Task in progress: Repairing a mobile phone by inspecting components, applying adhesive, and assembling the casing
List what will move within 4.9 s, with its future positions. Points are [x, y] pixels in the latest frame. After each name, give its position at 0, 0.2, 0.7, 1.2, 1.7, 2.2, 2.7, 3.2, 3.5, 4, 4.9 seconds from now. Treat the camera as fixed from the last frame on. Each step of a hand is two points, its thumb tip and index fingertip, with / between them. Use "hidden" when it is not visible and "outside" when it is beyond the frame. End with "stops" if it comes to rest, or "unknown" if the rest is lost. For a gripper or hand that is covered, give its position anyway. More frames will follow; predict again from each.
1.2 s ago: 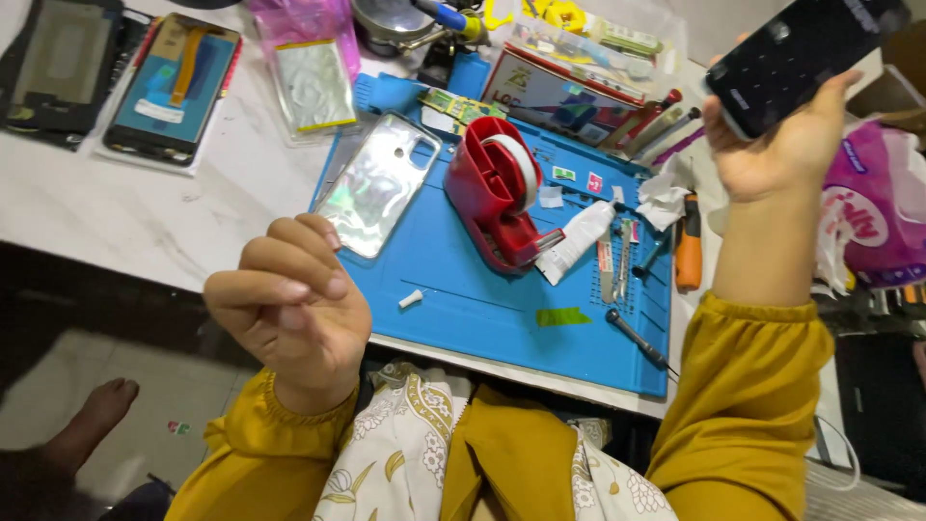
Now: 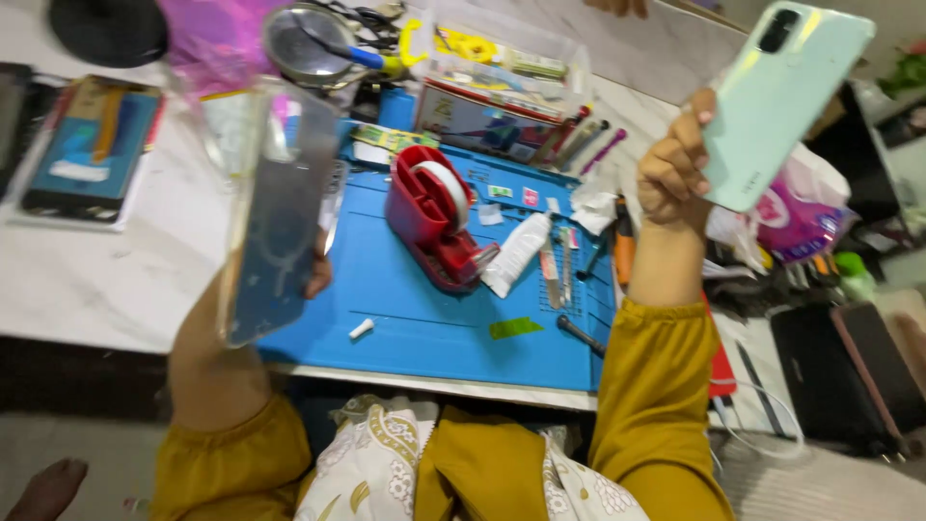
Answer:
mint green Oppo smartphone: [781, 104] [731, 100] [745, 109] [712, 95] [398, 254] [260, 344] [353, 348] [450, 285] [518, 276] [511, 315] [490, 351]
clear phone case: [282, 210] [265, 216] [374, 249] [343, 220] [344, 200] [259, 314] [352, 310] [441, 262] [510, 266] [511, 297] [489, 336]
left hand: [247, 249]/[312, 242] [235, 249]/[315, 270] [340, 282]/[306, 278] [350, 277]/[338, 279] [405, 302]/[359, 241] [261, 380]/[281, 301] [380, 375]/[372, 314] [445, 322]/[430, 263] [425, 308]/[393, 232] [449, 325]/[441, 284] [430, 331]/[441, 309]
right hand: [734, 118]/[706, 128] [693, 114]/[687, 122] [693, 116]/[690, 122] [674, 117]/[656, 120] [446, 248]/[459, 245] [439, 359]/[386, 318] [499, 370]/[480, 334] [562, 331]/[539, 289] [628, 308]/[603, 270] [611, 340]/[597, 282] [606, 353]/[547, 326]

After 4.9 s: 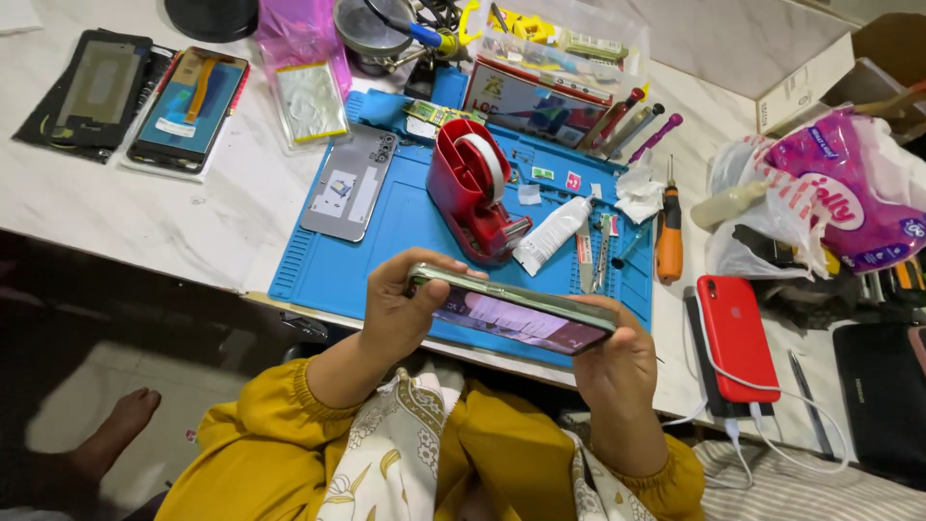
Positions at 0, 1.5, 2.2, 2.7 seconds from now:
mint green Oppo smartphone: [514, 313] [507, 306] [549, 273] [549, 276]
clear phone case: [514, 297] [511, 294] [549, 273] [549, 276]
phone battery in clear plastic tray: [310, 101] [310, 101] [292, 68] [354, 127]
left hand: [455, 281]/[470, 265] [486, 288]/[475, 236] [323, 84]/[274, 25] [318, 165]/[319, 94]
right hand: [632, 330]/[577, 300] [633, 328]/[539, 286] [620, 298]/[553, 268] [575, 318]/[562, 248]

